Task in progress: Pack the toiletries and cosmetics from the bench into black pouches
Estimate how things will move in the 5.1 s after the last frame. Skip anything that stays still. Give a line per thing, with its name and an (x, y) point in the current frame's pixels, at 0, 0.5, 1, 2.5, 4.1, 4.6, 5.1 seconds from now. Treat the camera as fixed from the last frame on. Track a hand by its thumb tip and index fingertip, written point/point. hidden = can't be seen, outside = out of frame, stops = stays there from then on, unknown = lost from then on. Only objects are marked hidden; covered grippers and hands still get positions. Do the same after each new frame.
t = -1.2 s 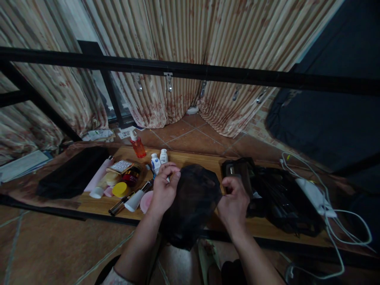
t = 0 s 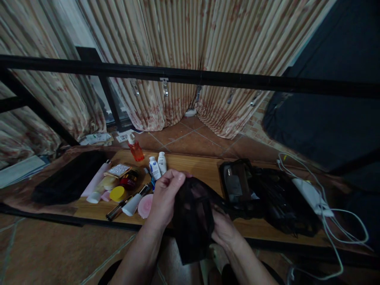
black mesh pouch: (195, 218) (198, 220) (211, 218) (201, 219) (195, 200) (190, 189) (188, 179)
left hand: (184, 175)/(183, 183) (191, 188)/(191, 172) (193, 182)/(199, 175) (184, 181)/(182, 183) (189, 199)/(190, 176) (197, 199)/(193, 176) (195, 196)/(196, 185)

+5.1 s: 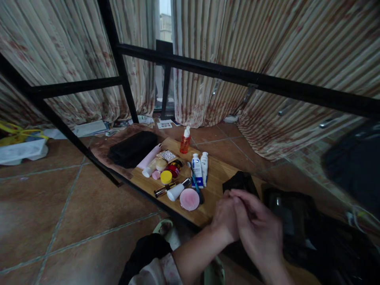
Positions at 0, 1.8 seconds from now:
black mesh pouch: (242, 190) (235, 197)
left hand: (251, 212)/(251, 200) (218, 185)/(225, 177)
right hand: (236, 202)/(231, 194) (225, 207)/(223, 187)

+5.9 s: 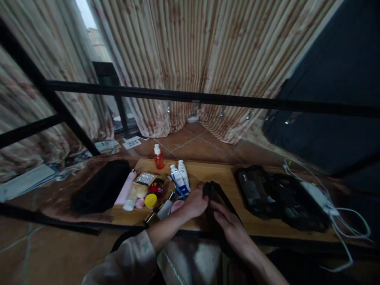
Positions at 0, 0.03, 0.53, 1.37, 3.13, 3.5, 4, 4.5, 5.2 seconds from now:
black mesh pouch: (221, 212) (219, 211) (222, 211) (215, 203) (217, 198) (211, 201) (213, 200) (214, 198) (212, 195)
left hand: (207, 196)/(210, 191) (206, 196)/(209, 191) (200, 196)/(205, 192) (198, 197)/(204, 187) (198, 193)/(201, 191) (198, 191)/(199, 191) (195, 189)/(198, 186) (197, 189)/(200, 186) (198, 185)/(199, 179)
right hand: (216, 212)/(211, 202) (219, 212)/(214, 201) (219, 218)/(213, 203) (207, 195)/(211, 183) (218, 209)/(214, 207) (212, 192)/(206, 191) (229, 203)/(223, 194) unknown

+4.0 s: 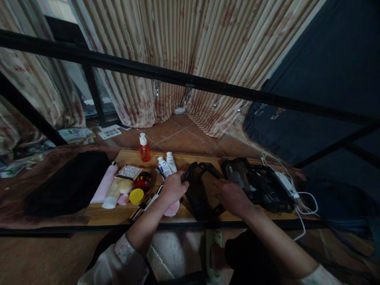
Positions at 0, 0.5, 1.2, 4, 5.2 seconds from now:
black mesh pouch: (203, 192) (204, 190) (202, 188) (207, 217) (206, 189)
dark red jar with gold cap: (142, 182) (142, 182) (142, 182) (192, 184) (197, 178)
left hand: (185, 183)/(188, 179) (188, 182)/(190, 180) (188, 178)/(190, 173) (196, 186)/(199, 181) (190, 180)/(192, 180)

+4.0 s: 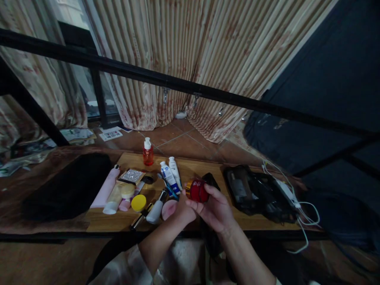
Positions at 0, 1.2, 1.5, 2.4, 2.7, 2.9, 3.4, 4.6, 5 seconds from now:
black mesh pouch: (211, 226) (210, 196) (209, 196) (209, 194) (206, 202) (203, 203) hidden (201, 198) (202, 173)
dark red jar with gold cap: (197, 191) (200, 184) (200, 183) hidden hidden hidden hidden hidden hidden
round pink compact: (169, 210) hidden hidden hidden hidden hidden hidden (177, 246) (210, 194)
left hand: (199, 192)/(203, 188) (194, 186)/(196, 187) (194, 187)/(196, 187) (196, 183)/(195, 180) (198, 190)/(196, 181) (199, 191)/(197, 184) unknown
right hand: (203, 185)/(193, 181) (196, 198)/(197, 181) (196, 193)/(199, 182) (204, 198)/(198, 197) (206, 187)/(201, 184) (197, 186)/(193, 183) (190, 206)/(187, 199) (173, 265)/(176, 224) (226, 191)/(202, 186)

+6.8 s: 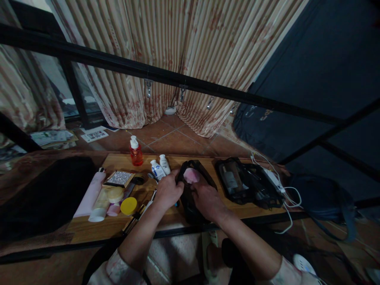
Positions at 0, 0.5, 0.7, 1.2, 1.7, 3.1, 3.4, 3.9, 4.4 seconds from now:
left hand: (179, 183)/(183, 172) (177, 182)/(182, 173) (177, 182)/(182, 174) (181, 182)/(183, 178) (181, 182)/(184, 179) (196, 244)/(185, 230) (201, 276)/(193, 264) (175, 263)/(174, 250) (152, 229)/(147, 214)
right hand: (195, 194)/(190, 190) (195, 217)/(188, 214) (197, 217)/(190, 214) (191, 198)/(188, 199) (192, 182)/(189, 174) (236, 218)/(231, 203) (248, 235)/(238, 224) (240, 238)/(232, 229) (218, 245)/(210, 237)

